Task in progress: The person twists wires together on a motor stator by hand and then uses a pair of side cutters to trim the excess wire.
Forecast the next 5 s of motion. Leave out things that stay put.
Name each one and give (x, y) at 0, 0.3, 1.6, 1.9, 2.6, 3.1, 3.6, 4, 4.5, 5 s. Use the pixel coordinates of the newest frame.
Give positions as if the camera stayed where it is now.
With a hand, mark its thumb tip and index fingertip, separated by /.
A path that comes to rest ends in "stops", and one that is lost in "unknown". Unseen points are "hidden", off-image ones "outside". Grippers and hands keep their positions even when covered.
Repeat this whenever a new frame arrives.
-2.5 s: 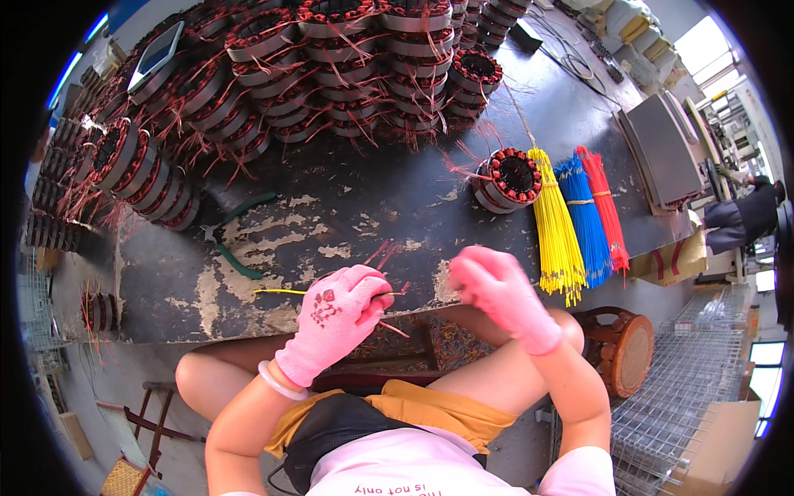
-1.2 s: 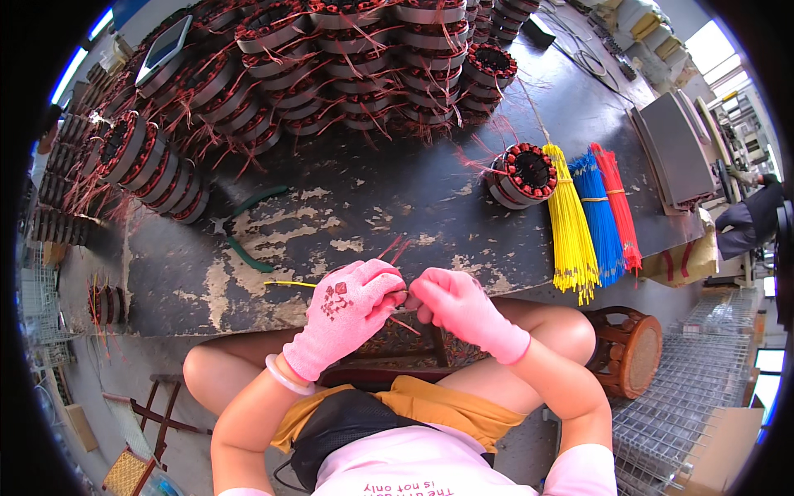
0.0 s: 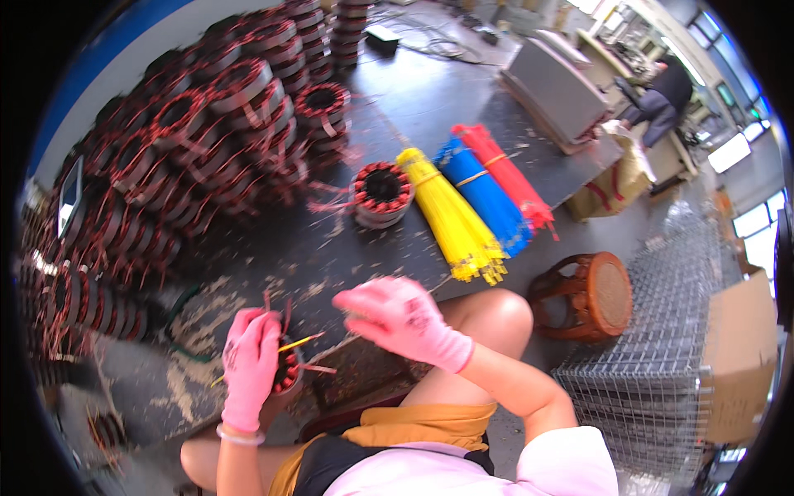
motor stator with red windings: (277, 371) (282, 369) (247, 371) stops
yellow lead wire: (275, 352) (281, 348) (260, 358) (260, 358) (255, 373) (249, 364) stops
blue lead wire: hidden hidden (187, 369) (237, 370) (237, 352) (245, 369) (234, 362) (235, 368) (250, 362) (254, 361)
left hand: (272, 328)/(274, 318) (271, 332)/(271, 318) (271, 348)/(266, 333) (281, 334)/(277, 315) (262, 338)/(259, 313) (284, 334)/(280, 316) (298, 340)/(294, 328) (300, 345)/(296, 334) (314, 345)/(309, 335) (316, 347)/(312, 337)
right hand: (364, 314)/(352, 298) (512, 243)/(526, 242) (326, 324)/(326, 312) (297, 327)/(300, 323) (319, 349)/(311, 340) (306, 334)/(301, 325) (319, 326)/(311, 320) (313, 328)/(305, 322) (316, 328)/(312, 318) (335, 341)/(323, 326)

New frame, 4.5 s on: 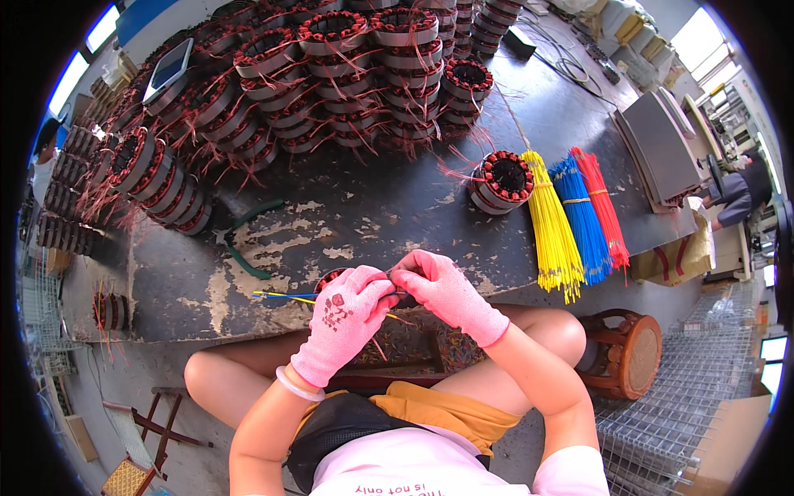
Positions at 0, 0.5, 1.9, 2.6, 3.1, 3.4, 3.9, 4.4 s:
right hand: (395, 284)/(393, 273) (407, 303)/(402, 284) (403, 304)/(402, 307) (405, 296)/(408, 298) (410, 302)/(404, 313) (434, 327)/(449, 318) (407, 309)/(410, 296) (409, 316)/(412, 300)

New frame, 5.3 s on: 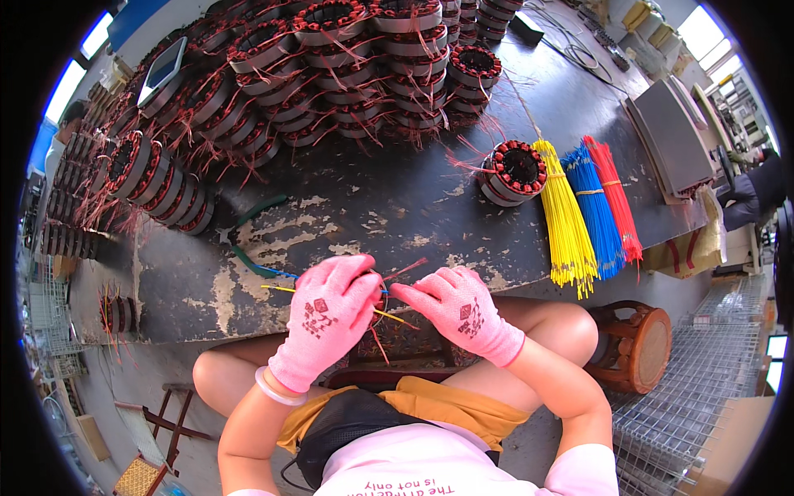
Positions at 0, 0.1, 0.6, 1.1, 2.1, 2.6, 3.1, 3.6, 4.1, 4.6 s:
blue lead wire: (298, 278) (295, 279) (346, 293) (329, 277) stops
red lead wire: hidden hidden hidden hidden (307, 305) (311, 298) (313, 298) (310, 294) (313, 293) (323, 289)
left hand: (372, 297)/(377, 279) (363, 295)/(372, 274) (348, 289)/(356, 272) (343, 285)/(352, 269) (367, 277)/(377, 251) (376, 279)/(379, 264) (380, 281)/(384, 267) (387, 289)/(390, 276) (389, 289)/(391, 278) (398, 294)/(398, 282)
right hand: (420, 308)/(394, 288) (421, 306)/(394, 290) (407, 304)/(383, 295) (632, 266)/(642, 265) (393, 278)/(393, 274) (414, 286)/(410, 277) (404, 292)/(400, 279) (415, 273)/(411, 266) (411, 268)/(408, 261) (406, 267)/(406, 262)

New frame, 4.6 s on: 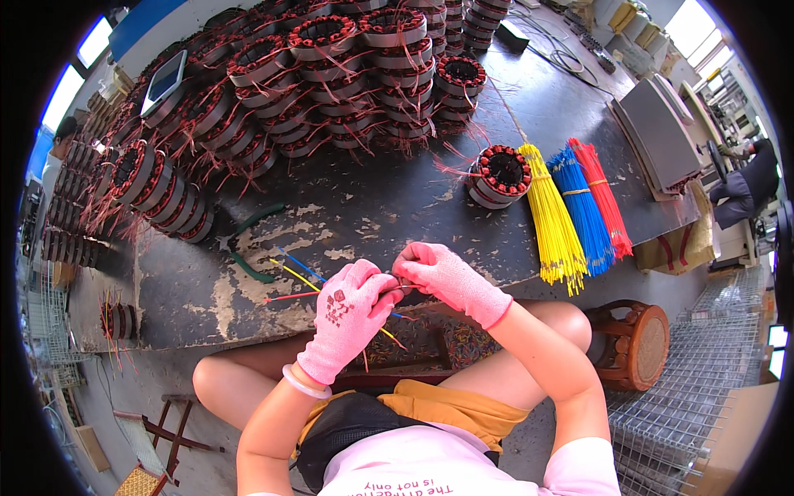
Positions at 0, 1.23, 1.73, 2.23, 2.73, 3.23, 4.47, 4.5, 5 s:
red lead wire: (319, 293) (315, 290) (316, 291) (318, 290) (318, 291) (310, 290) (300, 245) stops
left hand: (391, 296)/(390, 284) (397, 300)/(395, 290) (399, 299)/(396, 288) (394, 302)/(395, 292) (392, 302)/(393, 294) (388, 301)/(388, 291) (356, 309)/(361, 263) (350, 321)/(357, 264) (365, 332)/(361, 267)
right hand: (398, 270)/(398, 266) (410, 295)/(413, 273) (414, 293)/(415, 286) (410, 294)/(408, 297) (433, 280)/(433, 291) (405, 298)/(405, 296) (416, 298)/(384, 287) (416, 298)/(385, 287) (361, 255)/(351, 224)

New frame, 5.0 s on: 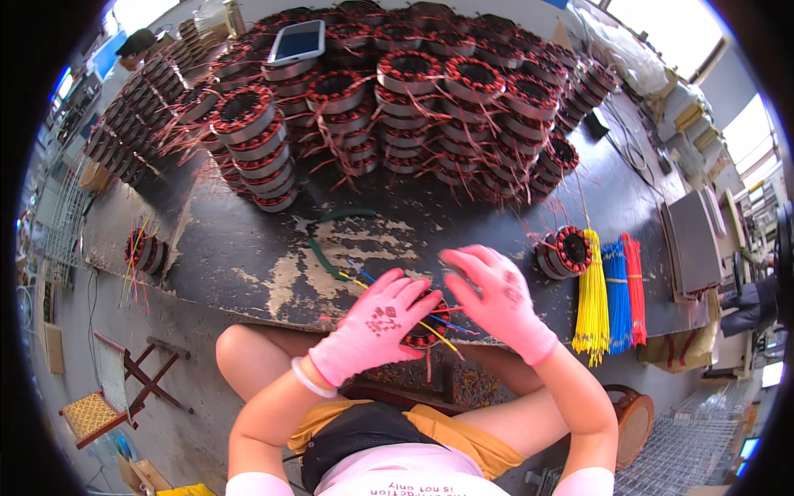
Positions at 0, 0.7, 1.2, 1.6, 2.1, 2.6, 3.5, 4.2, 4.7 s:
motor stator with red windings: (419, 320) (428, 316) (398, 267) (396, 268) (394, 270) (394, 270) (395, 275) (386, 276) (345, 276)
green-handled side cutters: (320, 236) (335, 214) (490, 316) (467, 302) (478, 307) (467, 310) (465, 312) (458, 318) (464, 291)
left hand: (418, 352)/(439, 294) (436, 350)/(440, 294) (390, 300)/(409, 238) unknown
right hand: (446, 284)/(447, 254) (349, 239)/(365, 234) (487, 324)/(465, 326) (466, 307)/(445, 324) (479, 302)/(454, 322) (467, 310)/(450, 329) (466, 307)/(448, 329) (457, 312)/(436, 335) (454, 311)/(449, 308)

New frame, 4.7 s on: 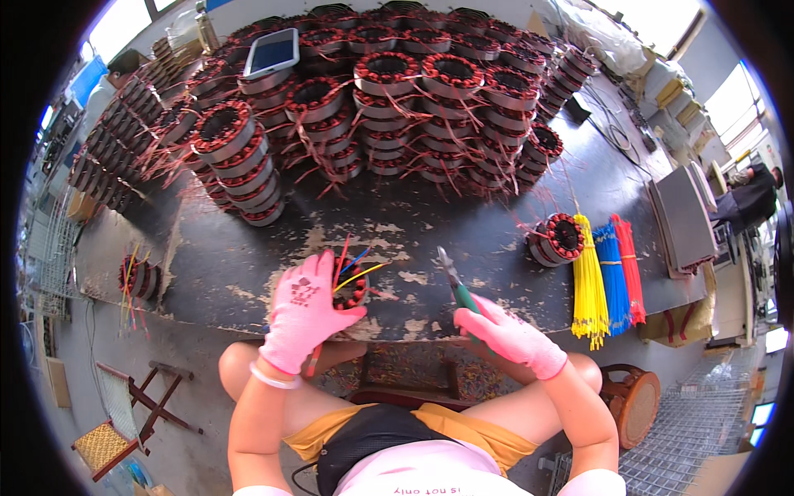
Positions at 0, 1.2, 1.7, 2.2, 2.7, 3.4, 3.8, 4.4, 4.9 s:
motor stator with red windings: (339, 284) (122, 291) (120, 268) stops
green-handled side cutters: (458, 288) (320, 233) stops
motor stator with red windings: (563, 237) (563, 237) (563, 237) (563, 237) (563, 237) (563, 238) (468, 297) (425, 306) (429, 311)
left hand: (354, 312)/(322, 252) (149, 316)/(111, 278) (137, 264)/(113, 246) (132, 263)/(116, 254) (134, 265)/(125, 258) (255, 290)/(244, 254) (436, 351)/(447, 317) (446, 333)/(452, 303) (424, 344)/(440, 325)
right hand: (450, 308)/(445, 305) (442, 253)/(438, 236) (427, 293)/(418, 273) (427, 294)/(417, 274) (425, 295)/(416, 276) (554, 262)/(568, 236) (455, 330)/(465, 315) (459, 228)/(471, 202) (585, 337)/(597, 344)

